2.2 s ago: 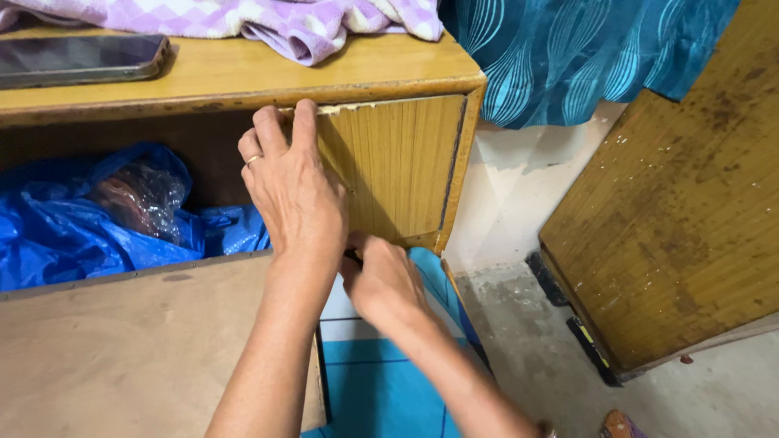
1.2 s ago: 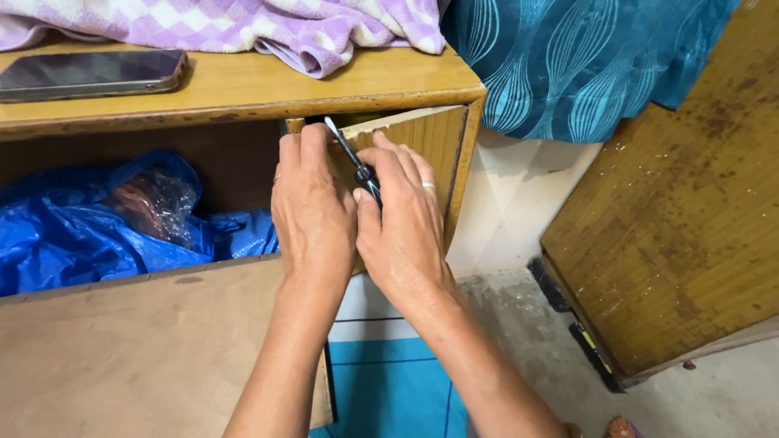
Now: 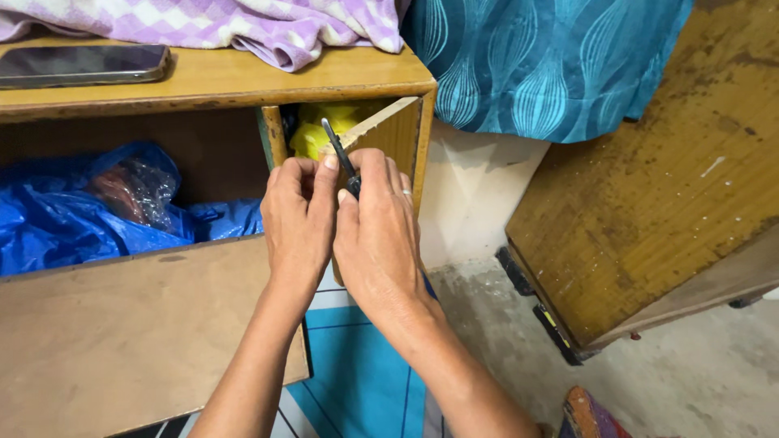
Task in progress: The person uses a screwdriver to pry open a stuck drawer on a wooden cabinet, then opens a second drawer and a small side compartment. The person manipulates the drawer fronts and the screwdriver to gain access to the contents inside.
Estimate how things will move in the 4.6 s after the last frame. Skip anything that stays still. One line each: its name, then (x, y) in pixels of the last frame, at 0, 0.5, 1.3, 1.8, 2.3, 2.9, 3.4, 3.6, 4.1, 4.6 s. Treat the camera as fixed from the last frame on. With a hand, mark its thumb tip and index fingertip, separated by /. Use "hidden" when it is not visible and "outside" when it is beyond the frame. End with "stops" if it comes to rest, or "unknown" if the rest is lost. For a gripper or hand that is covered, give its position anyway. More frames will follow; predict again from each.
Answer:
black-handled screwdriver: (349, 173) (385, 193) (371, 173) (397, 200) (426, 205) (444, 193) (401, 214) (418, 218) (447, 210) (470, 196)
small wooden cabinet door: (376, 189) (390, 197) (434, 193) (449, 199) (466, 192) (472, 186) (482, 186) (482, 186) (480, 185) (474, 171)
left hand: (330, 161)/(321, 177) (339, 165)/(332, 198) (390, 229)/(381, 230) (390, 223)/(393, 185) (364, 210)/(354, 181) (355, 204)/(341, 169) (365, 202)/(348, 167) (389, 205)/(369, 170) (423, 207)/(405, 172) (437, 205)/(418, 168)
right hand: (346, 194)/(350, 162) (377, 212)/(391, 182) (381, 213)/(387, 164) (400, 232)/(405, 208) (424, 228)/(439, 201) (441, 216)/(441, 201) (402, 233)/(411, 198) (418, 242)/(423, 210) (444, 225)/(452, 197) (464, 201)/(467, 187)

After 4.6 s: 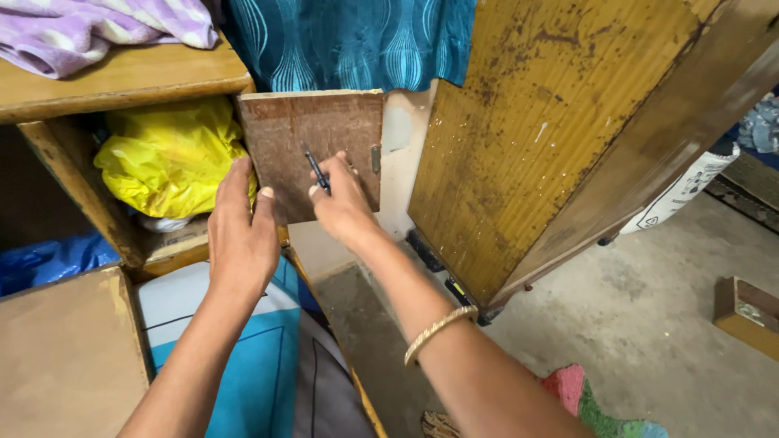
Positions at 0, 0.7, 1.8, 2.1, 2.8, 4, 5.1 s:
black-handled screwdriver: (321, 180) (272, 244) (226, 230) (204, 230) (246, 227) (220, 256) outside
left hand: (266, 193)/(242, 159) (258, 212)/(229, 177) (216, 222)/(181, 188) (198, 218)/(159, 179) (228, 239)/(174, 190) (215, 260)/(141, 206) (28, 272)/outside
right hand: (315, 186)/(317, 173) (282, 259)/(274, 219) (240, 257)/(234, 219) (213, 253)/(212, 217) (245, 247)/(261, 230) (226, 278)/(239, 256) (34, 318)/outside

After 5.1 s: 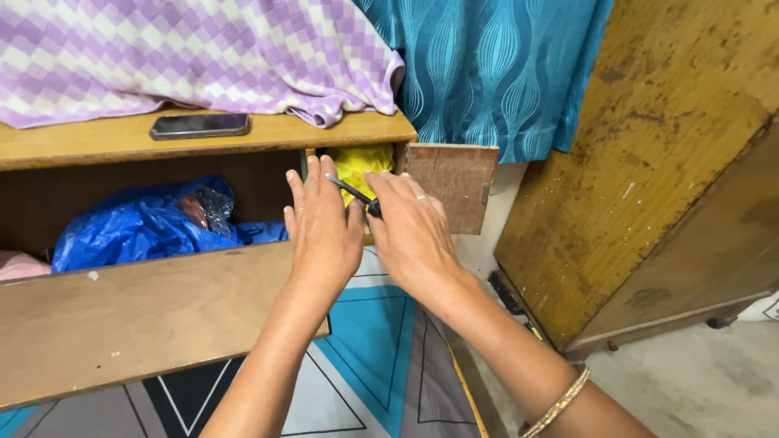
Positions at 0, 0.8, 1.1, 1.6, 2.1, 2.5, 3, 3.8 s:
black-handled screwdriver: (366, 201) (423, 132) (453, 129) (494, 132) (548, 129) (563, 153) (564, 175) (582, 174)
left hand: (357, 204)/(324, 160) (402, 138)/(365, 75) (420, 130)/(391, 60) (454, 132)/(426, 50) (496, 127)/(469, 28) (523, 153)/(493, 55) (505, 156)/(487, 79) (515, 151)/(491, 86)
right hand: (373, 218)/(372, 174) (436, 159)/(429, 97) (461, 155)/(459, 93) (493, 164)/(496, 102) (546, 167)/(546, 101) (562, 188)/(565, 128) (558, 197)/(561, 145) (570, 189)/(581, 144)

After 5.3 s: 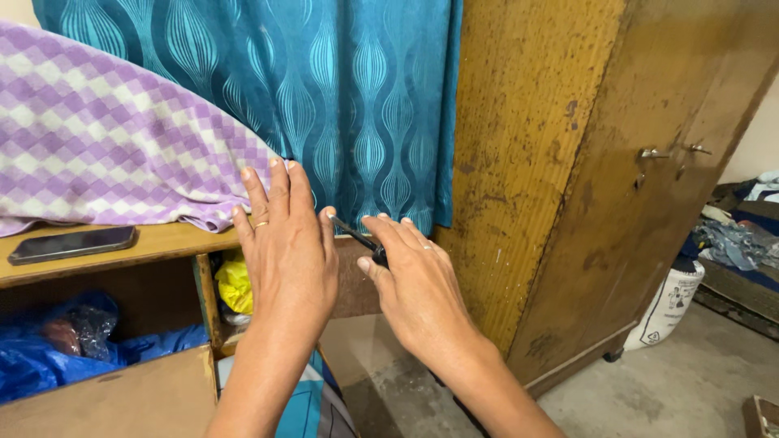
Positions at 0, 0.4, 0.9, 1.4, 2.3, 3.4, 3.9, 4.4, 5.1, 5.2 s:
black-handled screwdriver: (370, 245) (372, 202) (398, 186) (434, 178) (408, 156) (373, 20) outside outside outside outside
left hand: (327, 211)/(290, 165) (332, 190)/(297, 146) (361, 175)/(328, 134) (399, 161)/(370, 120) (375, 162)/(354, 135) (336, 39)/(308, 6) outside outside outside outside
right hand: (366, 261)/(372, 217) (366, 218)/(372, 177) (392, 205)/(398, 167) (426, 192)/(434, 155) (404, 165)/(407, 143) (371, 27)/(371, 9) outside outside outside outside

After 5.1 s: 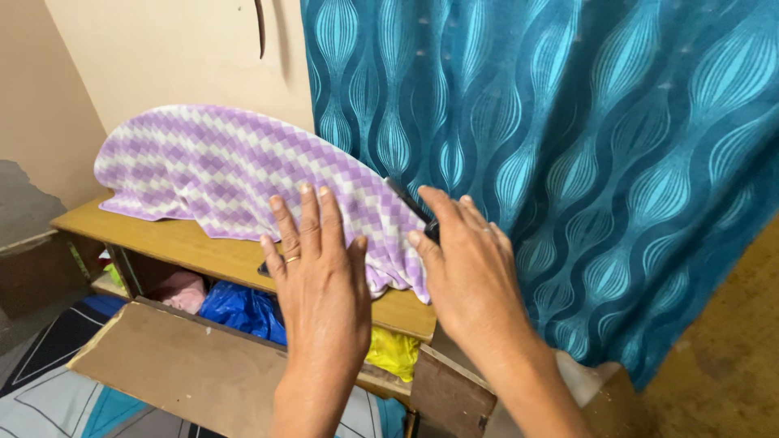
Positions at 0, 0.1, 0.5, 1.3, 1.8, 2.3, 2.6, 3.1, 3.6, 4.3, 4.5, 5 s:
black-handled screwdriver: (425, 219) (411, 221) (402, 277) outside outside hidden hidden hidden hidden hidden hidden hidden
left hand: (360, 239)/(322, 191) (343, 237)/(303, 188) (287, 319)/(224, 247) unknown
right hand: (414, 233)/(428, 191) (403, 235)/(415, 192) (389, 301)/(405, 236) outside outside unknown

